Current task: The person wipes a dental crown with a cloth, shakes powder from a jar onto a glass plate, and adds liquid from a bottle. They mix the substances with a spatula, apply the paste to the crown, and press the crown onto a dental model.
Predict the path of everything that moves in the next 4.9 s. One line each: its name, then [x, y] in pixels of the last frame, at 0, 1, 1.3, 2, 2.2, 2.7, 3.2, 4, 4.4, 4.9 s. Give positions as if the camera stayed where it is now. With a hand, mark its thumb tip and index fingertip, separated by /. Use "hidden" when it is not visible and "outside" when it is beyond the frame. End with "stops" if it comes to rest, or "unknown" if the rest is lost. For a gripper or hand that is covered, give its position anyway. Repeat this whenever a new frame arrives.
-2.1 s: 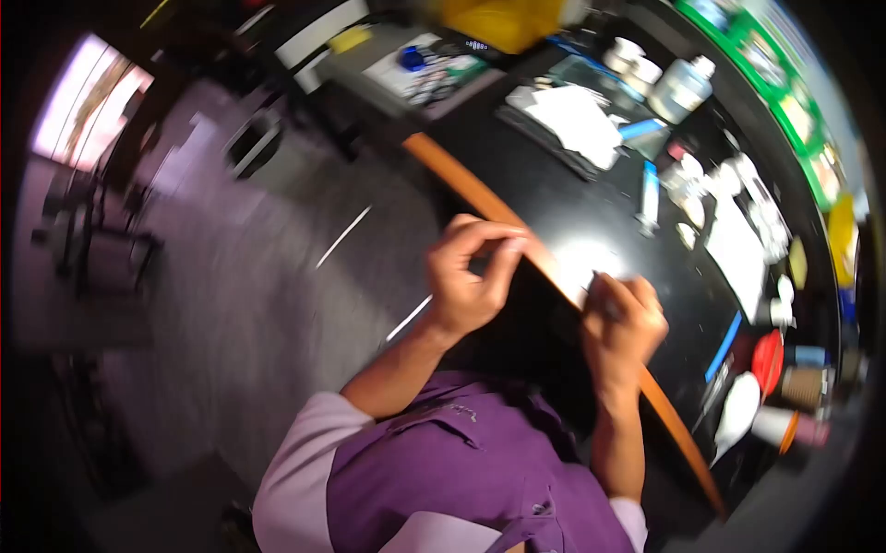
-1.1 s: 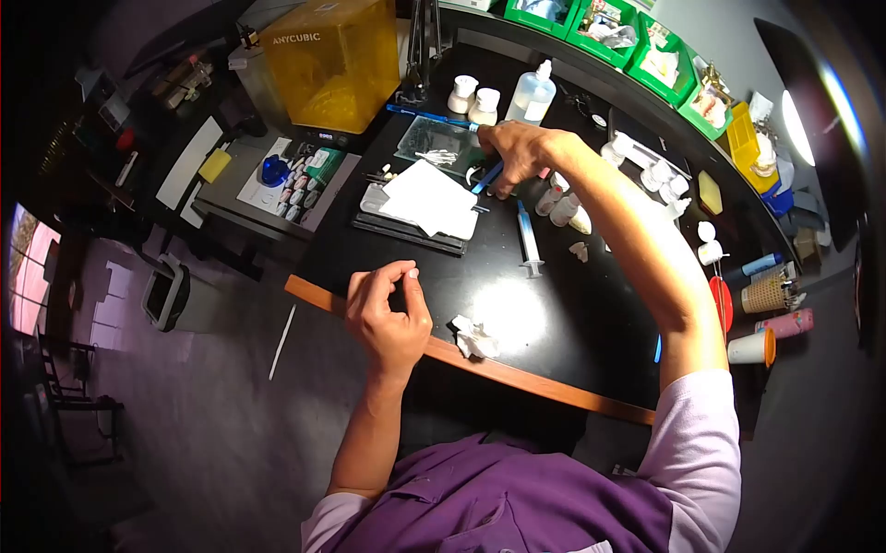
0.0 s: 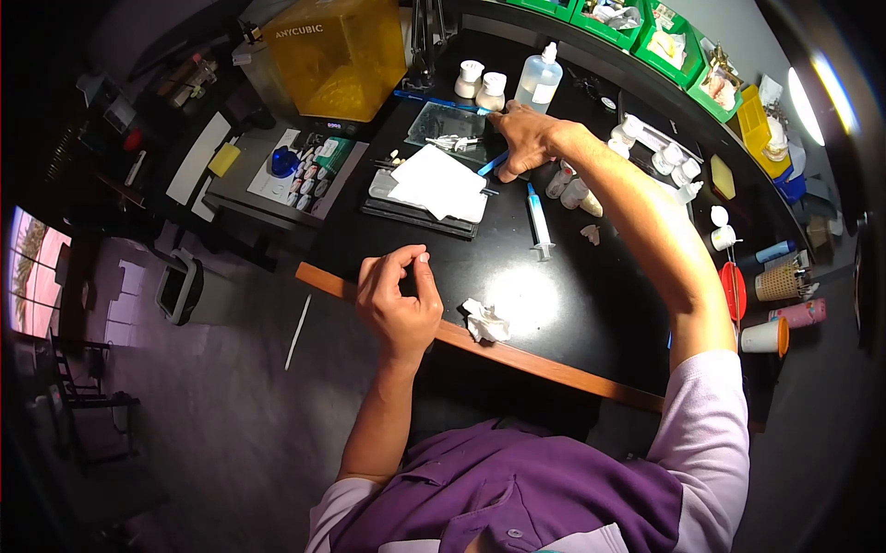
glass plate: [450, 134] [455, 126] [458, 135] [449, 120] [451, 122] [589, 286] [588, 313] stops
blue mixing spatula: [493, 163] [493, 163] [493, 163] [493, 151] [507, 158] [633, 335] [625, 353] [632, 337] stops
black tweezers with curved tip: hidden hidden hidden hidden hidden [617, 302] [613, 325] [619, 320] stops
left hand: [420, 254]/[421, 249] [419, 256]/[420, 252] [420, 257]/[422, 250] [419, 256]/[421, 250] [420, 253]/[422, 249] [423, 252]/[425, 248] [420, 256]/[422, 249] [406, 254]/[406, 245] [396, 251]/[395, 242] [414, 258]/[416, 254]
right hand: [509, 175]/[500, 122] [516, 170]/[497, 103] [512, 175]/[499, 114] [510, 161]/[502, 117] [533, 171]/[503, 94] [649, 354]/[633, 255] [641, 366]/[633, 285] [757, 378]/[761, 371] [774, 366]/[801, 340] [778, 358]/[795, 334]

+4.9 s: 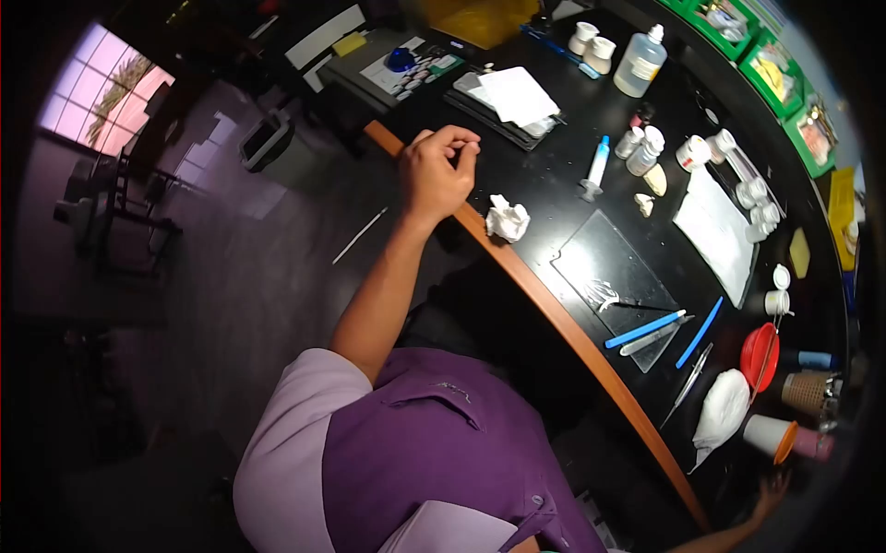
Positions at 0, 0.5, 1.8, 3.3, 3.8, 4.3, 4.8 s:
curved metal tweezers: [722, 486] [722, 486] [722, 486] [722, 486] [723, 467] [735, 444] [702, 364]
left hand: [470, 144]/[473, 142] [474, 143]/[477, 139] [470, 143]/[472, 138] [459, 138]/[461, 130] [466, 142]/[468, 135] [473, 147]/[477, 139] [504, 185]/[506, 175]
right hand: [765, 479]/[791, 466] [766, 481]/[793, 472] [747, 496]/[784, 474] [745, 499]/[751, 496] [716, 479]/[720, 478] [732, 451]/[737, 450] [695, 376]/[704, 375]

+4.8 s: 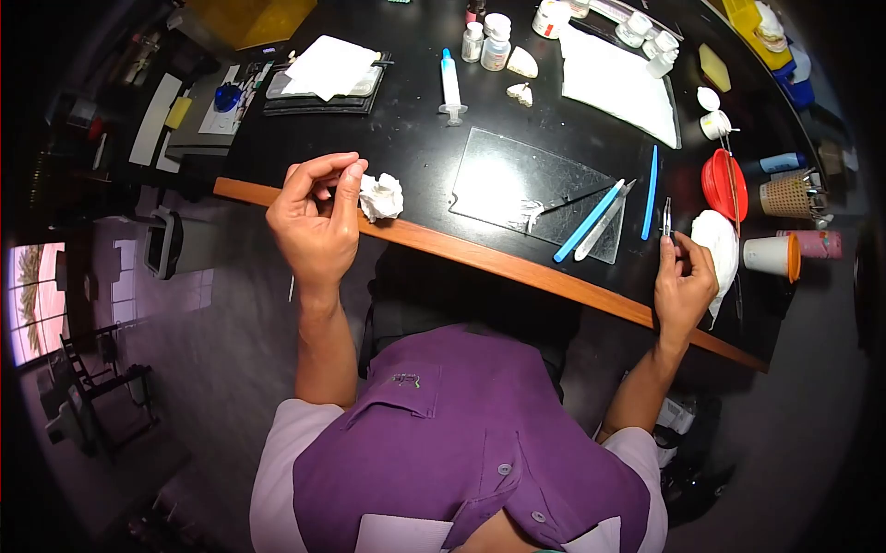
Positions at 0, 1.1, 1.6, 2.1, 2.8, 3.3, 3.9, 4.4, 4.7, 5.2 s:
small white dental crown: [360, 162] [371, 181] [351, 199] hidden hidden hidden hidden hidden hidden hidden
crumpled white tissue: [381, 196] [381, 196] [381, 196] [406, 206] [425, 201] [421, 203] [399, 195] [397, 195] [386, 181] [386, 181]
blue mixing spatula: [588, 221] [588, 221] [588, 221] [588, 221] [588, 221] [588, 221] [588, 221] [588, 221] [619, 191] [623, 204]
silver scalpel: [602, 224] [602, 224] [602, 224] [602, 224] [602, 224] [602, 224] [602, 224] [602, 224] [631, 195] [613, 194]
black tweezers with curved tip: [570, 202] [570, 202] [570, 202] [570, 202] [570, 202] [570, 202] [570, 202] [570, 202] [612, 182] [634, 198]
left hand: [353, 166]/[349, 155] [371, 193]/[364, 163] [345, 205]/[338, 194] [385, 207]/[383, 199] [406, 217]/[399, 213] [416, 220]/[408, 210] [408, 218]/[401, 210] [394, 210]/[391, 195] [372, 181]/[361, 162] [349, 189]/[341, 184]
right hand: [668, 238]/[676, 232] [665, 243]/[671, 244] [662, 226]/[681, 212] [412, 197]/[416, 175] [429, 198]/[431, 178] [411, 208]/[427, 180] [423, 211]/[414, 180] [435, 237]/[429, 210] [554, 228]/[561, 211] [597, 267]/[592, 250]

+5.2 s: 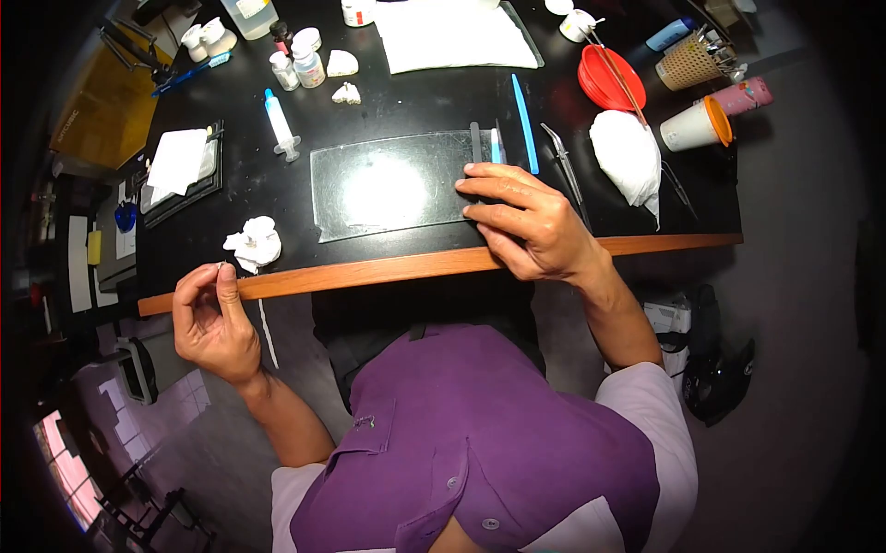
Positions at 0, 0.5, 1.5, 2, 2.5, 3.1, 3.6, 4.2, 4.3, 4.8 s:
small white dental crown: hidden [373, 268] hidden hidden [441, 156] stops
blue mixing spatula: [496, 149] [502, 182] [545, 164] [556, 167] [551, 168] [533, 150] stops
silver scalpel: [476, 145] [510, 182] stops
black tweezers with curved tip: [500, 138] [517, 159] stops
powder jar with white lid: [217, 36] [217, 36] [217, 36] [217, 36] [217, 36] [217, 36] [217, 36] [216, 36] [217, 35] [184, 39]
left hand: [224, 269]/[214, 268] [374, 274]/[364, 273] [512, 232]/[512, 192] [422, 157]/[422, 153] [422, 169]/[421, 155] [183, 62]/[178, 51] [182, 50]/[182, 49] [224, 33]/[203, 30] [221, 34]/[203, 30] [192, 41]/[182, 22]
right hand: [489, 227]/[473, 213] [505, 180]/[517, 178] [543, 167]/[547, 168] [553, 174]/[559, 172] [550, 181]/[557, 182] [541, 181]/[548, 187] stops

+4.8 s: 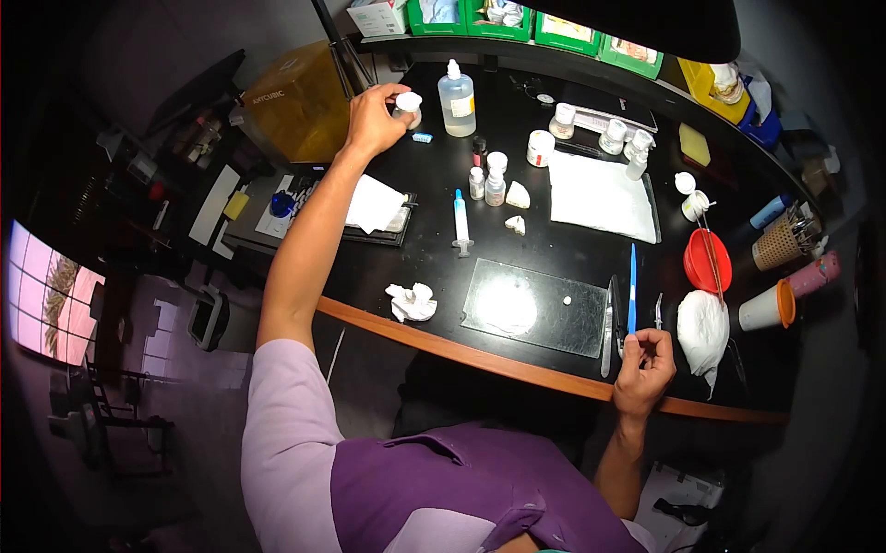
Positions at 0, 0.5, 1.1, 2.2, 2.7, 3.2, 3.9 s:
blue mixing spatula: [631, 314] [637, 315] [619, 317] [536, 319] [540, 320] [553, 322] [532, 340]
powder jar with white lid: [407, 109] [410, 230] [454, 306] [507, 305] [509, 308] [492, 287] [431, 252]
left hand: [411, 114]/[407, 91] [401, 240]/[416, 169] [434, 271]/[462, 259] [518, 285]/[520, 279] [521, 291]/[526, 285] [500, 260]/[505, 256] [439, 249]/[439, 205]
right hand: [629, 336]/[633, 341] [635, 339]/[638, 342] [623, 343]/[627, 340] [555, 329]/[558, 323] [563, 323]/[560, 316] [568, 326]/[568, 321] [547, 362]/[546, 353]

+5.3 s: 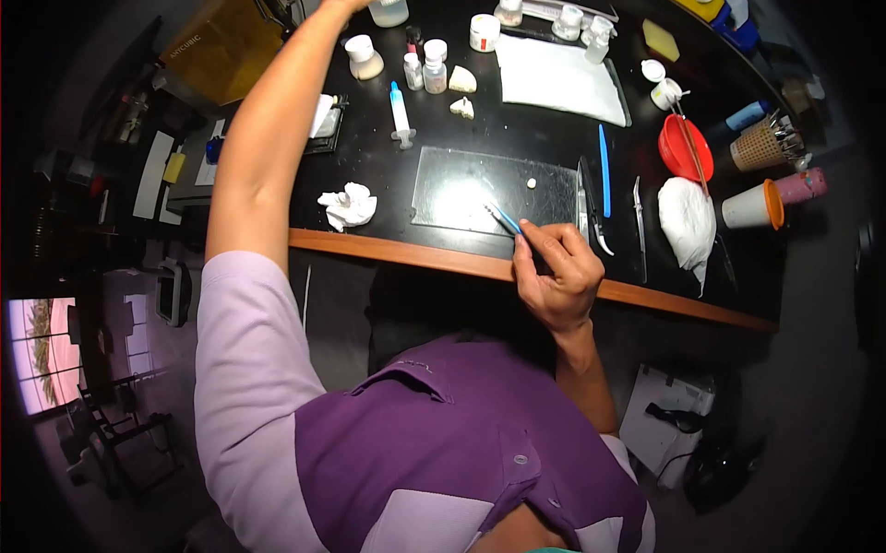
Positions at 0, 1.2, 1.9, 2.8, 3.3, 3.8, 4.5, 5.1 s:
clear squeeze bottle of liquid: [388, 11] [372, 146] [371, 147] [372, 143] [364, 144] [364, 144] [366, 139] [391, 187]
small white bottle cap: hidden [332, 104] [337, 103] [333, 93] [300, 172] [313, 184] hidden hidden
left hand: outside [355, 97]/[352, 100] [337, 111]/[337, 92] [355, 96]/[328, 93] [308, 175]/[299, 170] [315, 193]/[304, 170] [394, 155]/[351, 106] [380, 211]/[435, 158]
right hand: [523, 238]/[524, 221] [526, 251]/[524, 239] [521, 253]/[517, 240] [519, 252]/[517, 240] [518, 252]/[513, 238] [520, 251]/[516, 239] [522, 252]/[520, 241] [527, 249]/[528, 237]

